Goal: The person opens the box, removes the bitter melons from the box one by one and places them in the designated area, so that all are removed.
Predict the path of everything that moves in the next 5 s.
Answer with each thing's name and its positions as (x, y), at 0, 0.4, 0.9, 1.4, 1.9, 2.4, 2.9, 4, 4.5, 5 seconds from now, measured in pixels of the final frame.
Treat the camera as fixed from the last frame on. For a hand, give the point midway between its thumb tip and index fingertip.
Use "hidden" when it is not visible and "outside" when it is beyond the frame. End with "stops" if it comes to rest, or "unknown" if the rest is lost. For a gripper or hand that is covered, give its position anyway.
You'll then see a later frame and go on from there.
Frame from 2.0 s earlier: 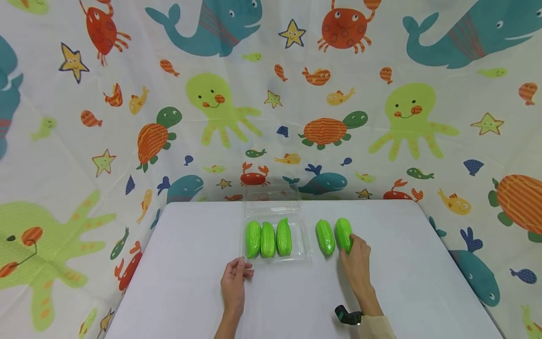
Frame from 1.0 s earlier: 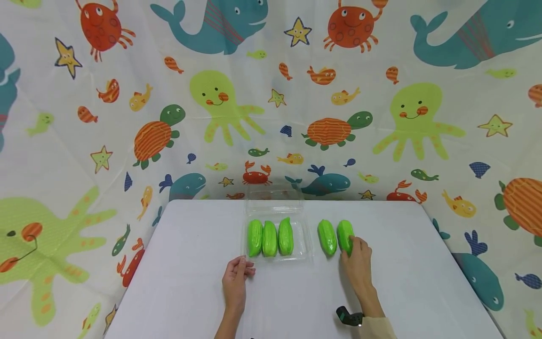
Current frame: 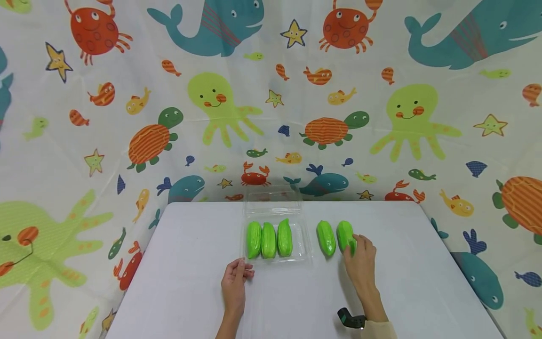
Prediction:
right hand: (348, 243) (348, 241) (342, 238) (340, 237) (337, 238) (336, 239) (333, 241) (318, 244) (307, 242) (301, 243)

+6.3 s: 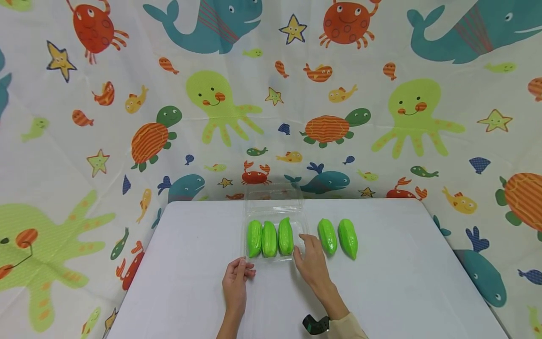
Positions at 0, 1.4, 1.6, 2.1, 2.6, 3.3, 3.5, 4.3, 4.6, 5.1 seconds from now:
right hand: (293, 243) (287, 245) (285, 244) (284, 242) (282, 241) (281, 241) (281, 240) (284, 240) (287, 240) (289, 240)

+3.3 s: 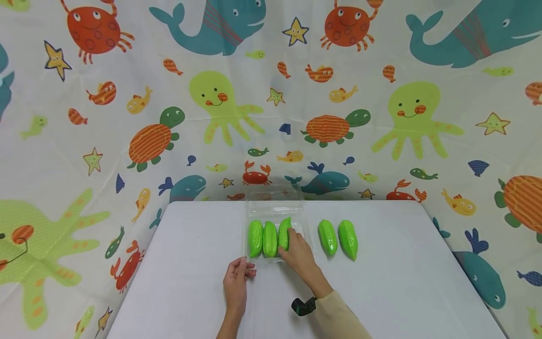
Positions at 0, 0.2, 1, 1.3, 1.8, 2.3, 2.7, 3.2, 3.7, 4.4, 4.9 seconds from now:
green bitter melon with a curved tip: (285, 236) (285, 236) (287, 233) (288, 232) (291, 232) (293, 232) (293, 233) (294, 234) (293, 234) (294, 234) (298, 231)
right hand: (281, 240) (281, 240) (284, 239) (287, 239) (289, 239) (290, 239) (291, 240) (292, 242) (292, 241) (292, 241) (297, 240)

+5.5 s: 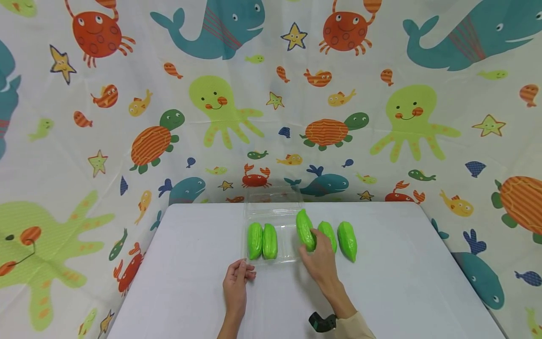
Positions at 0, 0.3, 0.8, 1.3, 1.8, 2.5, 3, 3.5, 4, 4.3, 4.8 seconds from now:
green bitter melon with a curved tip: (306, 231) (310, 231) (315, 231) (319, 233) (319, 233) (322, 234) (334, 232) (348, 232) (361, 232) (364, 235) (368, 237)
right hand: (304, 240) (308, 239) (314, 240) (317, 242) (317, 243) (320, 243) (332, 242) (347, 241) (360, 243) (363, 244) (366, 247)

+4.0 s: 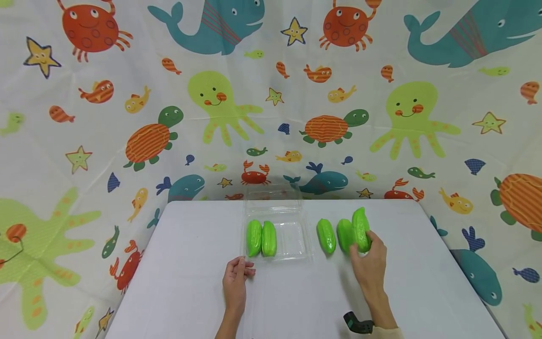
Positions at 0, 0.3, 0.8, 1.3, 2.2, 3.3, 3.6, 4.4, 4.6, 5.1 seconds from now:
green bitter melon with a curved tip: (361, 230) (364, 233) (368, 235) (369, 238) (367, 242) (362, 239) stops
right hand: (359, 241) (363, 242) (366, 244) (368, 248) (366, 250) (363, 246) (362, 246) (358, 247) (357, 246) (355, 241)

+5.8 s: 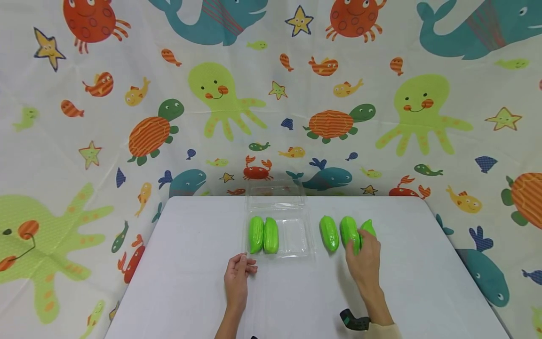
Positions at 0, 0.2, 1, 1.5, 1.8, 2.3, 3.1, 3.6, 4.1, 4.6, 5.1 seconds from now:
right hand: (351, 238) (347, 237) (330, 238) (324, 239) (321, 240) (319, 241) (317, 244) (311, 242) (300, 238) (291, 238) (281, 240)

